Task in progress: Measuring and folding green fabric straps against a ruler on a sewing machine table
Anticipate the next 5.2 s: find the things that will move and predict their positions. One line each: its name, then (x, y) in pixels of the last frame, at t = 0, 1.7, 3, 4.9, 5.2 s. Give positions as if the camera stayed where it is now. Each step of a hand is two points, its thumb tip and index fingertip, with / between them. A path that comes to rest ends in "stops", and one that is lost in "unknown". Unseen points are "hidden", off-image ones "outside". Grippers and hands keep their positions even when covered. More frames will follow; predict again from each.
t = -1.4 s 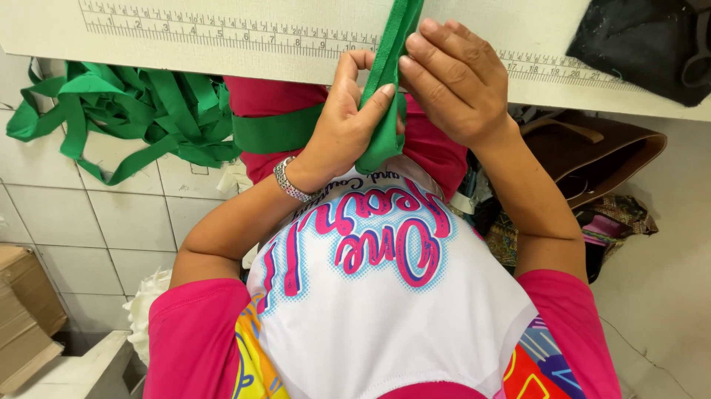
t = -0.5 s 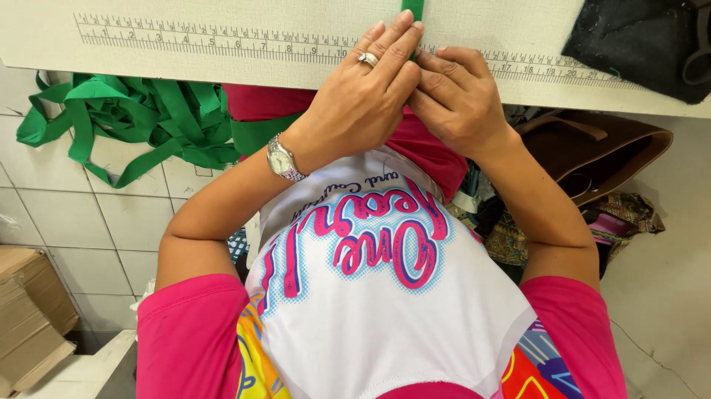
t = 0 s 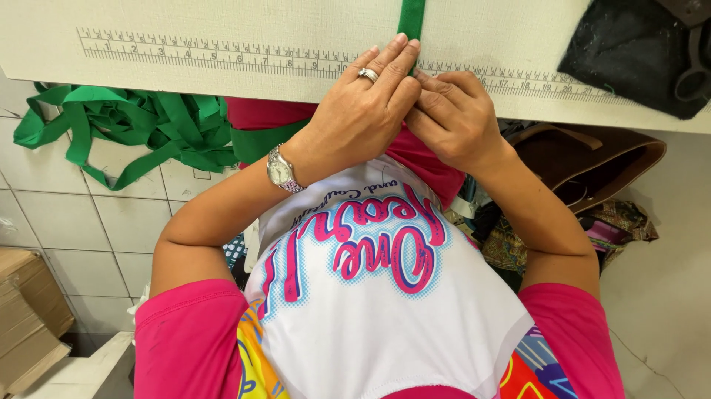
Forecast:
green fabric strap: (411, 24) (383, 80) (407, 31) (422, 65) (373, 83)
left hand: (402, 93)/(405, 90) (388, 100)/(383, 78) (394, 118)/(398, 103) (416, 33)/(412, 6) (382, 109)/(369, 80)
right hand: (405, 97)/(408, 109) outside (410, 86)/(412, 95) unknown

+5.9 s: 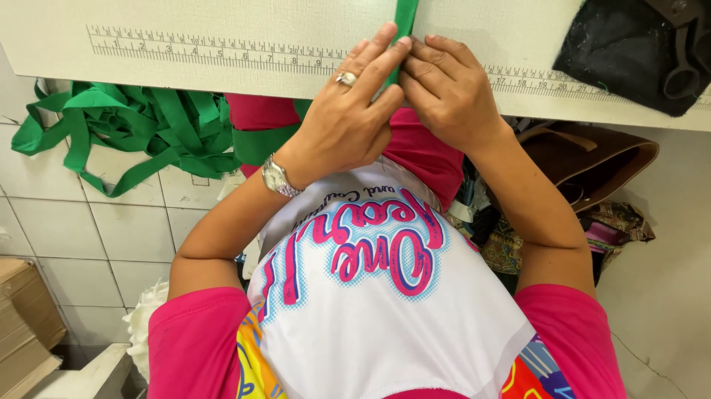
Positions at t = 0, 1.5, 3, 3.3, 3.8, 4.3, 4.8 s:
green fabric strap: (402, 28) outside (396, 47) (382, 68) (395, 49) outside outside
left hand: (379, 105)/(391, 101) (399, 60)/(418, 36) (403, 72)/(391, 27) (394, 89)/(377, 64) (384, 83)/(379, 80) (394, 81)/(402, 63) (403, 50)/(414, 37)
right hand: (401, 70)/(400, 73) (421, 21)/(422, 36) outside (411, 40)/(410, 26) (409, 62)/(395, 58) (410, 58)/(413, 78) (421, 30)/(423, 53)

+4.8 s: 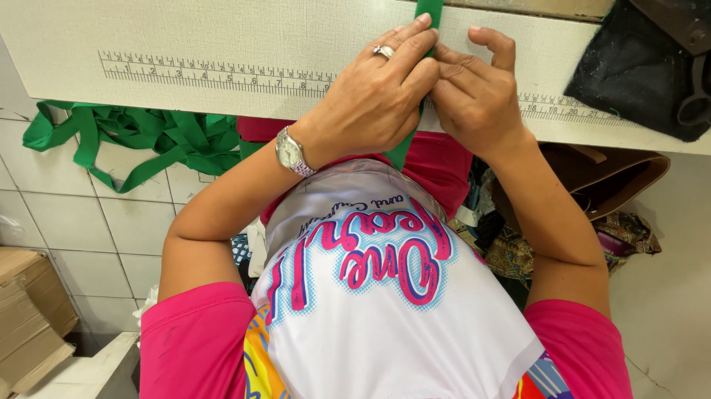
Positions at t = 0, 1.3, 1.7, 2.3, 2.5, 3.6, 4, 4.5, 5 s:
green fabric strap: (428, 16) (428, 70) (412, 76) (404, 82) (417, 59) (437, 19) (430, 19) (421, 19) (439, 13)
left hand: (415, 89)/(426, 75) (431, 12)/outside (411, 105)/(400, 65) (402, 111)/(396, 96) (396, 104)/(401, 99) (432, 56)/(427, 50) (437, 23)/(432, 16) (418, 21)/(412, 14) (429, 5)/(413, 17)
right hand: (434, 71)/(434, 89) outside/(459, 10) unknown

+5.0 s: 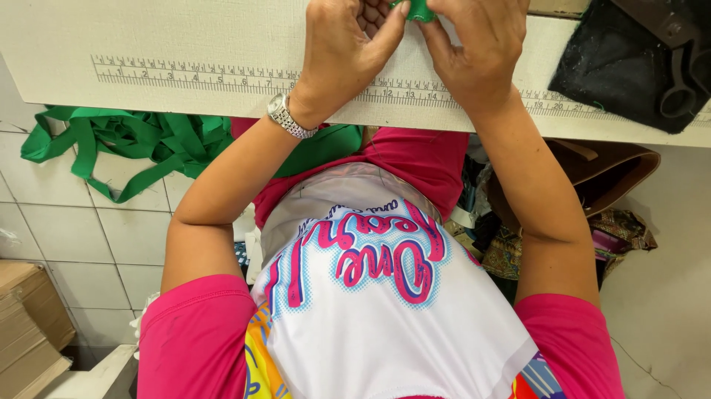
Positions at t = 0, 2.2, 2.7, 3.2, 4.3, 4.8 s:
green fabric strap: (418, 10) hidden hidden hidden outside outside
long green fabric strip: (322, 147) (322, 147) (322, 147) (322, 147) (222, 181) (439, 206)
right hand: outside/(431, 6) outside outside outside (308, 180)/(303, 156) unknown

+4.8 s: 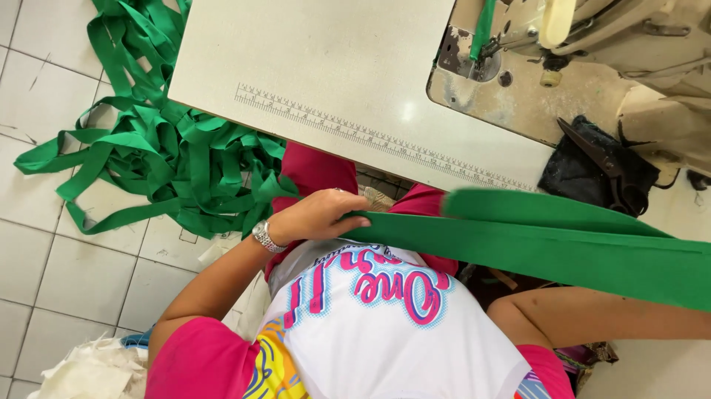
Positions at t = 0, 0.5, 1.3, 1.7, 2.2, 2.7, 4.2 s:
long green fabric strip: (478, 238) (500, 206) (505, 225) (470, 195) (454, 217) (452, 217) (409, 207)
black scissors: (609, 166) (609, 166) (586, 160) (570, 202) (491, 208) (488, 207) (630, 181)
left hand: (366, 222)/(365, 214) (322, 219)/(313, 222) (495, 234)/(505, 234) (472, 198)/(487, 173) (471, 214)/(485, 183) (471, 219)/(485, 186) (365, 215)/(374, 208)

